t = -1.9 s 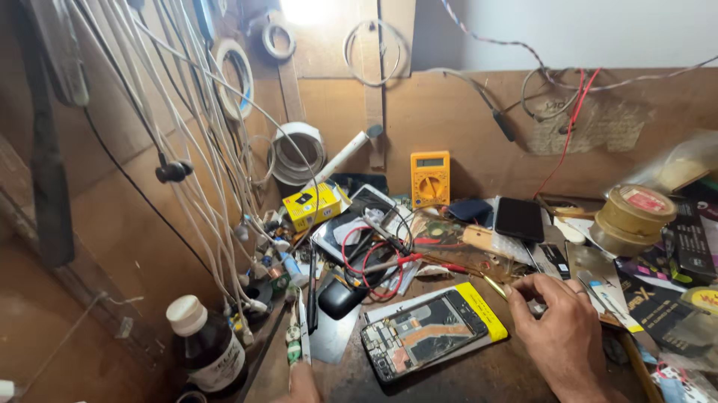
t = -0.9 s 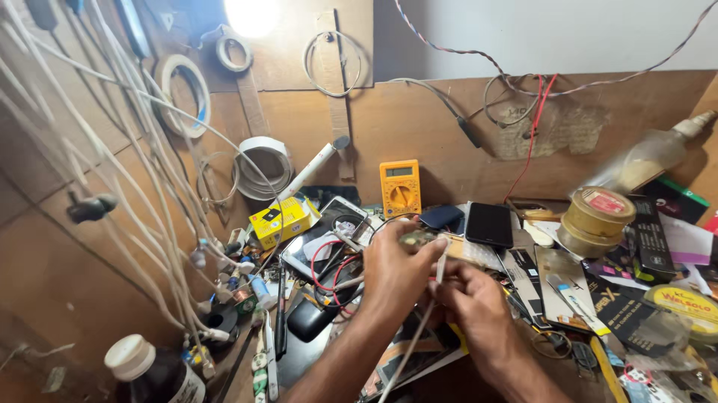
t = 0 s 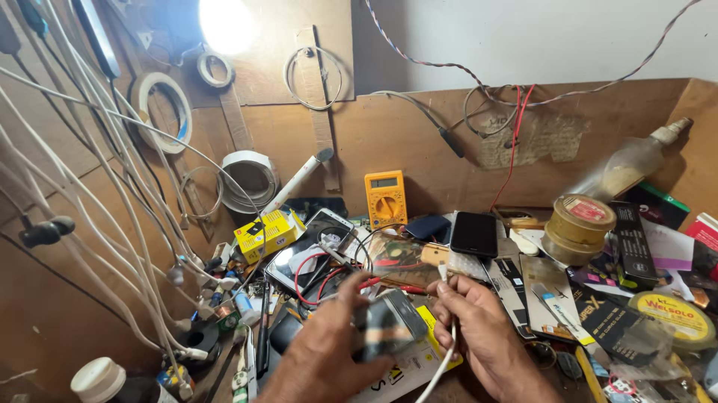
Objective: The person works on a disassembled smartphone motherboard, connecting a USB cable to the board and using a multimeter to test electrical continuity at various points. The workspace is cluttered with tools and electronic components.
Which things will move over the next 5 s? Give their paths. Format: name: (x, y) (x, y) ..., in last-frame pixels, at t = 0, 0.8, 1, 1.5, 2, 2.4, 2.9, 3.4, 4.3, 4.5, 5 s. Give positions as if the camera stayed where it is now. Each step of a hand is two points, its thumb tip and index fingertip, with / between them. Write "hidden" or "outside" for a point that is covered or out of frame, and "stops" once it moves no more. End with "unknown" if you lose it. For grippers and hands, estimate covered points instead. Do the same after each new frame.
disassembled smartphone: (379, 327) (374, 296) (386, 275) (369, 279) (355, 279) (348, 279) stops
white USB cable: (449, 349) (461, 375) (461, 374) (435, 306) (432, 304) (415, 308) (404, 310) stops
left hand: (385, 367)/(367, 272) (355, 302)/(297, 248) (333, 283)/(322, 277) (349, 246)/(380, 248) (308, 255)/(367, 242) (314, 251)/(359, 242) (322, 251)/(356, 245) (323, 248)/(355, 243) stops
right hand: (443, 288)/(432, 294) (430, 292)/(431, 308) (444, 283)/(449, 303) (442, 290)/(426, 312) (428, 309)/(418, 291) (415, 313)/(416, 313) (404, 312)/(404, 313) (401, 319)/(400, 321) (400, 314)/(399, 326) (404, 316)/(397, 330) (404, 310)/(397, 323)

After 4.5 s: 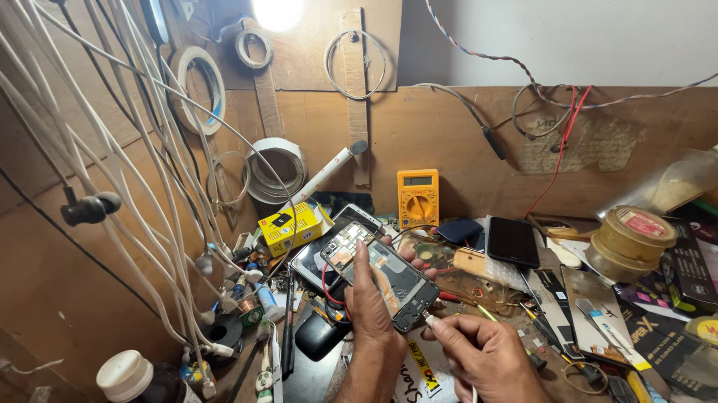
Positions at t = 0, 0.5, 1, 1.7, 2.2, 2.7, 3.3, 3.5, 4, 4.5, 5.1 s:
disassembled smartphone: (379, 276) (378, 281) (382, 281) (380, 283) (377, 286) (383, 282) (385, 283) (401, 291) (460, 329) (438, 360) (439, 356)
white USB cable: (432, 321) (435, 316) (435, 327) (434, 327) (433, 325) (435, 328) (437, 329) (460, 365) (479, 401) hidden hidden
red multimeter probe: hidden hidden hidden hidden hidden hidden hidden hidden (372, 297) (372, 297) (367, 281)
black multimeter probe: hidden hidden hidden hidden hidden hidden hidden hidden (371, 262) (367, 261) (381, 273)
left hand: (358, 244)/(388, 241) (354, 248)/(383, 243) (362, 247)/(393, 244) (363, 248)/(391, 246) (356, 250)/(386, 247) (370, 246)/(400, 244) (355, 250)/(401, 246) (354, 252)/(416, 254) (410, 266)/(440, 302) (368, 277)/(352, 277) (341, 276)/(340, 272)
right hand: (437, 325)/(428, 338) (438, 317)/(428, 331) (438, 329)/(427, 344) (439, 328)/(425, 341) (429, 329)/(428, 327) (432, 331)/(434, 337) (430, 331)/(435, 336) (463, 305)/(461, 328) (497, 337)/(476, 352) (469, 374)/(466, 382) (412, 280)/(424, 288)

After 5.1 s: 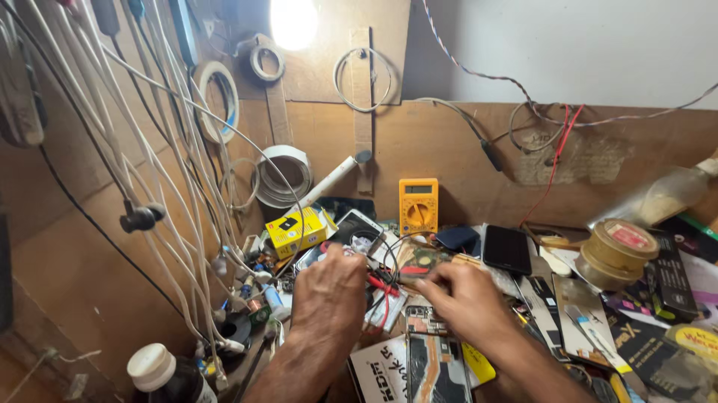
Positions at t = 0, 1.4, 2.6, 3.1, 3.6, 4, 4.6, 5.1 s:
red multimeter probe: (379, 283) (461, 272) (464, 262) (467, 263) (465, 265) (460, 267) (393, 286) (410, 287)
black multimeter probe: (387, 276) (464, 265) (466, 262) (466, 265) (465, 266) (455, 281) (483, 282) (479, 284)
left hand: (349, 278)/(348, 274) (419, 231)/(425, 228) (418, 210)/(419, 219) (421, 211)/(421, 219) (419, 212)/(418, 219) (451, 272)/(451, 283) (402, 293)/(393, 279) (423, 299)/(411, 289)
right hand: (417, 284)/(427, 291) (453, 295)/(452, 297) (458, 292)/(462, 304) (453, 289)/(460, 303) (452, 289)/(458, 304) (447, 303)/(452, 315) (465, 297)/(460, 291) (460, 306)/(457, 304)

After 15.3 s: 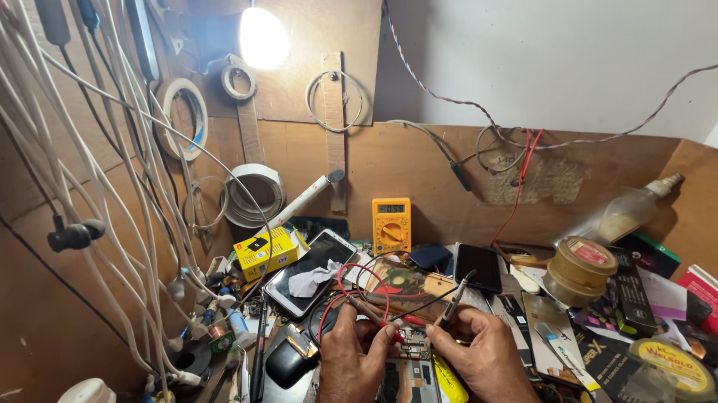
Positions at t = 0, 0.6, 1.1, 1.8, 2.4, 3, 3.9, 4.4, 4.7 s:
black multimeter probe: (452, 305) (453, 304) (452, 305) (451, 306) (451, 305) (448, 304) (465, 296) (461, 301) (458, 304)
right hand: (429, 329)/(427, 329) (431, 330)/(429, 329) (429, 329)/(428, 328) (426, 328)/(428, 334) (428, 331)/(427, 329) (425, 329)/(427, 331) (444, 320)/(440, 319) (441, 327)/(437, 324) (438, 329)/(434, 327)

